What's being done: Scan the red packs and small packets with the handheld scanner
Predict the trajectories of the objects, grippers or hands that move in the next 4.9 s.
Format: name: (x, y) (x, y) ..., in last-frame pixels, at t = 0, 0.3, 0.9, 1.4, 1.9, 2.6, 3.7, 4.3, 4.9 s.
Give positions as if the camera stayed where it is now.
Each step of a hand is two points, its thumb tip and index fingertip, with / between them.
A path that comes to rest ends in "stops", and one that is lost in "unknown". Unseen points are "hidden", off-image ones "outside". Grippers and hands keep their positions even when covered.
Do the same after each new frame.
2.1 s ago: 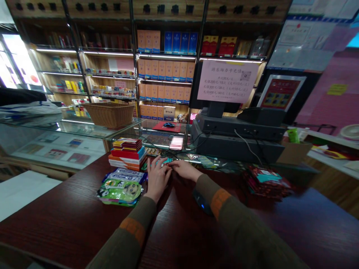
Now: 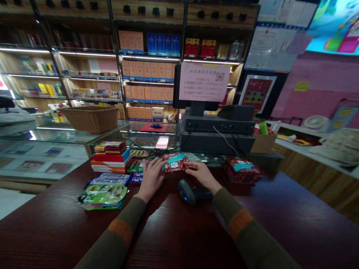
red and teal snack pack: (174, 162) (179, 161) (182, 162) (183, 168) (183, 167) (181, 168) (174, 166) stops
left hand: (162, 173)/(167, 162) (166, 170)/(172, 164) (172, 166)/(173, 163) (173, 167)/(170, 155) (175, 176)/(176, 156) (174, 176)/(176, 158) (167, 175)/(169, 158) stops
right hand: (186, 171)/(182, 164) (191, 170)/(189, 162) (195, 164)/(192, 164) (194, 163)/(194, 166) (195, 160)/(194, 163) (194, 160)/(191, 159) (200, 195)/(195, 175) (201, 197)/(196, 186) (199, 196)/(193, 186)

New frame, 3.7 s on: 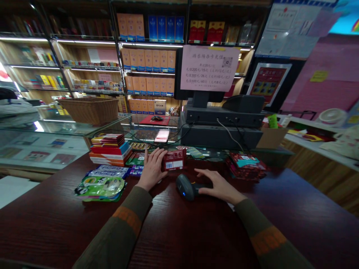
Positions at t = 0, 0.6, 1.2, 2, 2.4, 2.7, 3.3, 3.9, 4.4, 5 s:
red and teal snack pack: (173, 160) (171, 158) (172, 157) (171, 158) (171, 157) (172, 157) (177, 159) (178, 158) (178, 157) (180, 165)
left hand: (166, 169)/(167, 152) (164, 168)/(165, 150) (164, 167)/(166, 149) (164, 167)/(165, 149) (164, 166)/(165, 149) (164, 167)/(166, 149) (167, 168)/(170, 151) (167, 167)/(170, 150) (167, 165)/(166, 148) (168, 161)/(166, 156)
right hand: (199, 191)/(195, 170) (199, 193)/(195, 181) (197, 192)/(192, 181) (197, 194)/(192, 178) (195, 196)/(192, 180) (198, 175)/(194, 170) (191, 160)/(188, 157) (189, 158)/(190, 159) (190, 157)/(189, 159) (191, 157)/(187, 156)

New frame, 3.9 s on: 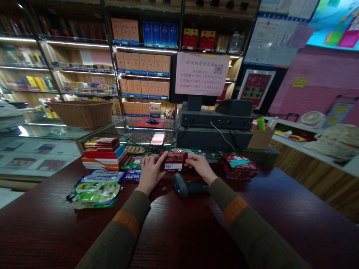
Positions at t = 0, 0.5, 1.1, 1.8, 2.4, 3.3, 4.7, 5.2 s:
red and teal snack pack: (174, 161) (174, 159) (176, 168) (176, 163) (179, 163) (217, 158) (244, 158) (243, 158)
left hand: (164, 170)/(166, 153) (163, 168)/(162, 151) (164, 163)/(162, 159) (171, 168)/(167, 165) (167, 164)/(168, 161) (208, 162)/(206, 151) (231, 164)/(237, 155) (228, 165)/(234, 155)
right hand: (185, 160)/(185, 162) (185, 159)/(185, 161) (186, 159)/(183, 158) (185, 154)/(182, 154) (193, 161)/(189, 159) (233, 158)/(226, 156) (256, 157)/(249, 158) (256, 158)/(249, 157)

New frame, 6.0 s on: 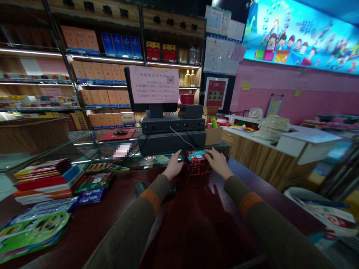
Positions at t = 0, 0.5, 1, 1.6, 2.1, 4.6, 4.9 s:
green and red snack pack: (95, 182) (95, 182) (95, 182) (95, 182) (95, 182) (112, 179) (116, 178)
left hand: (182, 164)/(181, 151) (162, 165)/(162, 153) (146, 171)/(147, 161) (113, 181)/(118, 171) (103, 192)/(105, 184) (106, 191)/(98, 180) (105, 192)/(103, 179)
right hand: (205, 155)/(203, 152) (188, 158)/(185, 154) (169, 163)/(167, 159) (143, 170)/(141, 169) (131, 174)/(130, 172) unknown

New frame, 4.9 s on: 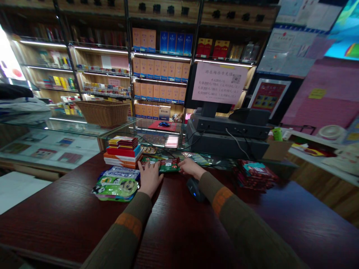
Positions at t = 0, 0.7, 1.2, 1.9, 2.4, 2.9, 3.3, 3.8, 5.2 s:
green and red snack pack: (168, 164) (174, 166) (183, 162) (191, 164) (188, 165) (186, 163) (186, 164) (185, 164) (182, 164)
black handheld barcode scanner: (196, 191) (196, 191) (196, 191) (196, 191) (196, 191) (196, 191) (196, 191) (199, 190) (206, 184)
left hand: (161, 173)/(160, 162) (166, 169)/(169, 166) (176, 164)/(177, 160) (186, 171)/(185, 154) (184, 172)/(182, 154) (180, 172)/(180, 154) (180, 171)/(179, 154) (179, 171)/(179, 155) (175, 170)/(178, 154)
right hand: (177, 168)/(176, 168) (185, 171)/(181, 165) (194, 163)/(193, 162) (202, 154)/(202, 155) (198, 154)/(197, 155) (199, 156)/(196, 153) (214, 169)/(210, 165) (208, 199)/(204, 180) (214, 193)/(211, 180)

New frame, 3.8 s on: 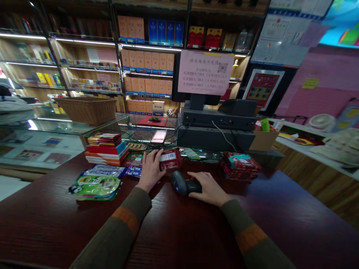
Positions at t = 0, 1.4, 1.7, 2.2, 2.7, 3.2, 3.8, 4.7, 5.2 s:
green and red snack pack: (169, 159) (166, 159) (166, 159) (166, 159) (167, 159) (169, 158) (173, 159) (178, 157) (197, 155)
black handheld barcode scanner: (186, 185) (191, 178) (191, 178) (189, 182) stops
right hand: (190, 193)/(188, 175) (196, 187)/(193, 174) (196, 186)/(194, 175) (194, 191)/(190, 173) (191, 193)/(188, 178) (195, 169)/(192, 166) (181, 159)/(183, 159) (190, 158)/(193, 159) (215, 153)/(209, 155)

